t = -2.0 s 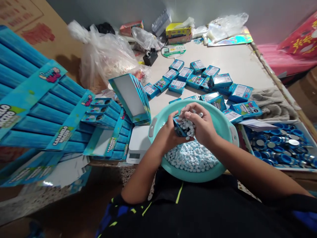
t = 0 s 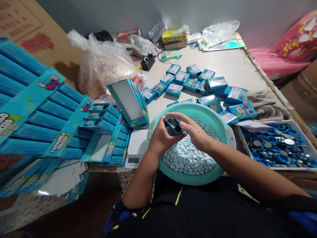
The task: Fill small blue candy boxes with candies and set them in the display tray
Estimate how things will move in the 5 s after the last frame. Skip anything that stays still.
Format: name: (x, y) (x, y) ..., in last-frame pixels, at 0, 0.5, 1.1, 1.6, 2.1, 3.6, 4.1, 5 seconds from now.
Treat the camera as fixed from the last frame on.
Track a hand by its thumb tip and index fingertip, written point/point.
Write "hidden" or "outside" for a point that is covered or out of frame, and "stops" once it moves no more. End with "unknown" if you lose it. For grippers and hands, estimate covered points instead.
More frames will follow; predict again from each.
small blue candy box: (173, 126) (171, 127) (173, 125) (166, 120) hidden (178, 131) (177, 130) (175, 127)
left hand: (185, 134)/(170, 116) (184, 132)/(169, 114) (185, 135)/(169, 113) (170, 119)/(151, 106) unknown
right hand: (178, 123)/(166, 118) (181, 125)/(162, 119) (178, 118)/(173, 112) (172, 160)/(177, 140) (175, 161)/(174, 149) (187, 113)/(187, 117) (186, 112)/(183, 122) (187, 114)/(182, 118)

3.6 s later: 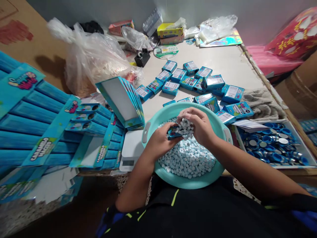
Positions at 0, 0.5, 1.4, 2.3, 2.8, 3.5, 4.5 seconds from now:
small blue candy box: (174, 133) (174, 132) (171, 129) (168, 127) (171, 128) (172, 129) (128, 145)
left hand: (183, 137)/(179, 125) (182, 138)/(174, 125) (180, 135)/(168, 120) (177, 132)/(165, 123) (178, 135)/(167, 124) (179, 134)/(166, 123) (74, 178)/(56, 190)
right hand: (184, 115)/(184, 119) (183, 115)/(180, 124) (185, 117)/(179, 121) (180, 120)/(178, 121) (179, 119)/(182, 128) (183, 120)/(179, 117) (185, 148)/(182, 145)

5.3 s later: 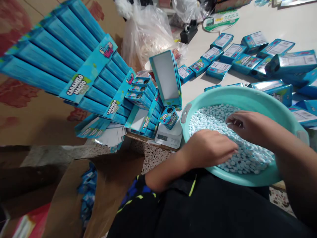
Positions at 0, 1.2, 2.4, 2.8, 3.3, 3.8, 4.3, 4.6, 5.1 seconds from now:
small blue candy box: (169, 118) (184, 111) (167, 116) (167, 116) (167, 116) (147, 119) (131, 103) stops
small blue candy box: (281, 95) (281, 95) (281, 95) (281, 95) (281, 95) (281, 95) (281, 95) (291, 87) (312, 69)
left hand: (231, 151)/(230, 152) (176, 115)/(184, 103) (164, 117)/(144, 107) (122, 122)/(114, 115) (152, 113)/(147, 105) (150, 116)/(145, 111) (139, 105)/(132, 98) (179, 123)/(177, 119) (207, 124)/(209, 114)
right hand: (228, 125)/(226, 127) (224, 126)/(220, 121) (223, 128)/(221, 126) stops

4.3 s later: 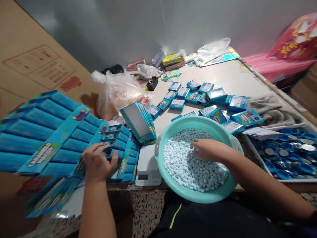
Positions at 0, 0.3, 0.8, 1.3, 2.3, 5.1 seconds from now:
small blue candy box: (217, 116) (219, 112) (222, 103) (170, 134) (175, 137) (185, 150)
left hand: (117, 153)/(109, 149) (151, 162)/(147, 160) (178, 154)/(178, 144) (178, 137)/(169, 132) (180, 142)/(171, 132) (192, 158)/(187, 141)
right hand: (193, 153)/(189, 152) (214, 118)/(202, 113) (227, 109)/(221, 102) (193, 162)/(197, 147) (192, 165)/(186, 156) unknown

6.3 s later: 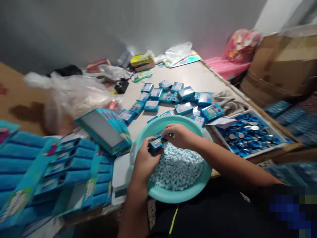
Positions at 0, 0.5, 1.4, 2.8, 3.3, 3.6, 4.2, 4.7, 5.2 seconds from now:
small blue candy box: (157, 145) (160, 145) (159, 144) (153, 140) (164, 147) (164, 148) (160, 142) (160, 146) (161, 143)
handful of white and blue candies: hidden hidden hidden (166, 153) (172, 133) (172, 134) (169, 134) hidden hidden
left hand: (163, 148)/(157, 138) (166, 151)/(160, 139) (165, 149)/(157, 137) (160, 145)/(149, 136) (170, 154)/(164, 141) (170, 155)/(165, 141) (166, 149)/(159, 136) stops
right hand: (166, 137)/(163, 141) (168, 138)/(162, 139) (168, 137)/(153, 125) (159, 159)/(167, 159) (166, 122)/(167, 126) (167, 123)/(165, 127) (168, 124)/(165, 130) (162, 136)/(158, 140) (167, 131)/(157, 135)

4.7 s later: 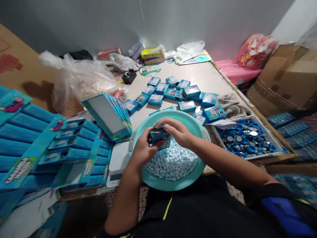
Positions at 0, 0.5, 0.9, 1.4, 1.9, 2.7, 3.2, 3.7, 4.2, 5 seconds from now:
small blue candy box: (159, 136) (160, 134) (159, 138) (147, 130) (151, 131) (162, 136) (157, 136) (159, 135) (157, 134) (118, 144)
handful of white and blue candies: hidden hidden hidden hidden (165, 146) (166, 128) hidden hidden hidden hidden
left hand: (166, 141)/(159, 128) (165, 141)/(159, 129) (166, 143)/(162, 132) (154, 133)/(143, 126) (157, 135)/(147, 127) (166, 143)/(160, 130) (162, 140)/(158, 129) (163, 141)/(158, 130) (164, 141)/(156, 129) (127, 146)/(111, 142)
right hand: (162, 125)/(158, 129) (168, 121)/(158, 125) (160, 137)/(148, 123) (165, 153)/(168, 145) (163, 151)/(169, 153) (167, 117)/(164, 123) (163, 128)/(159, 129) (164, 129)/(162, 131) (165, 127)/(167, 110) (170, 149)/(167, 145)

